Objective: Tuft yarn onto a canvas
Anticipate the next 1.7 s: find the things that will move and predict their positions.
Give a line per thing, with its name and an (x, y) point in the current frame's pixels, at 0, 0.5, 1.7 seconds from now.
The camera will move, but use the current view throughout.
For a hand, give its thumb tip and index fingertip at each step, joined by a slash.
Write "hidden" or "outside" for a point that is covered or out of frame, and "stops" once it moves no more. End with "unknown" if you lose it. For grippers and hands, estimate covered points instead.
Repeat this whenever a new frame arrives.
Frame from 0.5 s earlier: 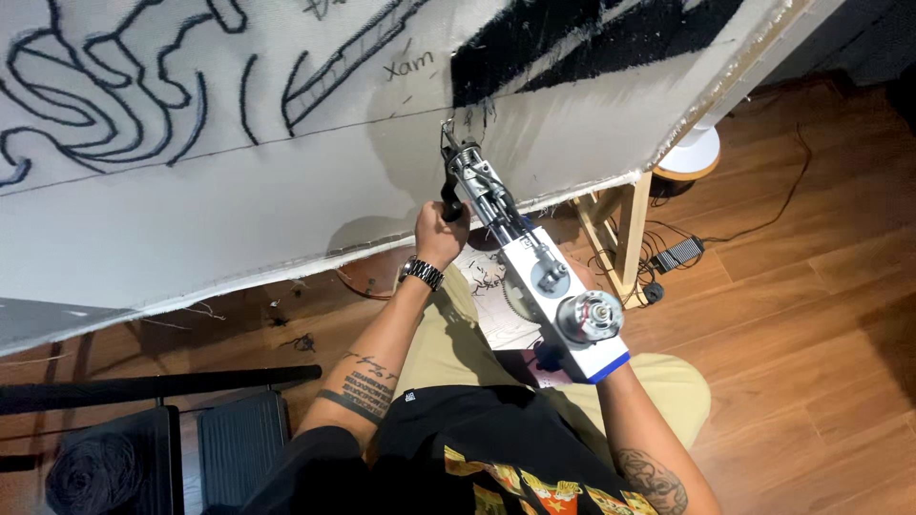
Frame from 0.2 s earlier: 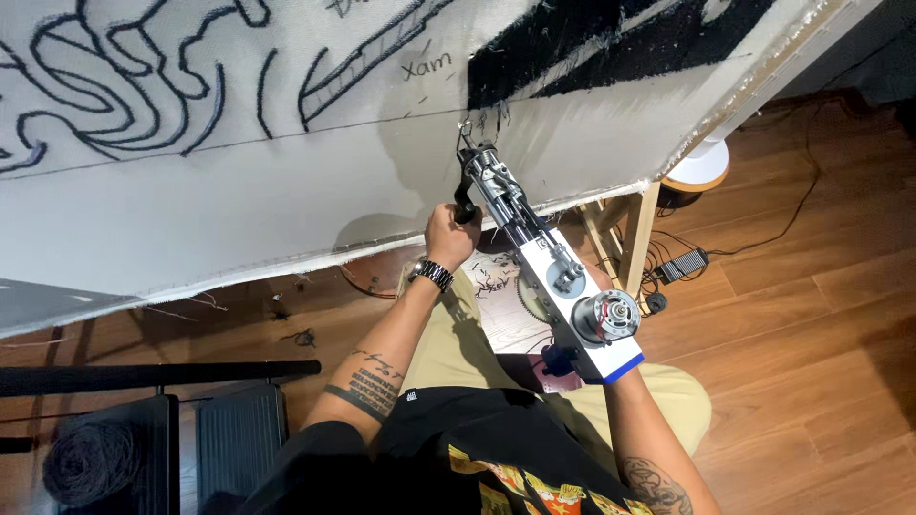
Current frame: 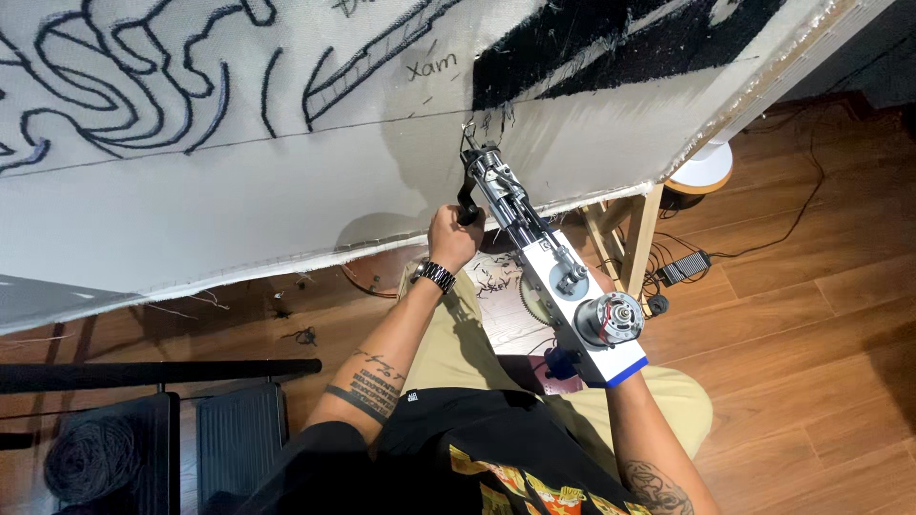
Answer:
white and blue tufting gun: (560, 273) (562, 262) (443, 300)
left hand: (479, 215)/(475, 238) (481, 219)/(482, 245) (371, 339)/(375, 359)
right hand: (538, 286)/(557, 239) (558, 225)/(545, 199) (494, 330)/(504, 295)

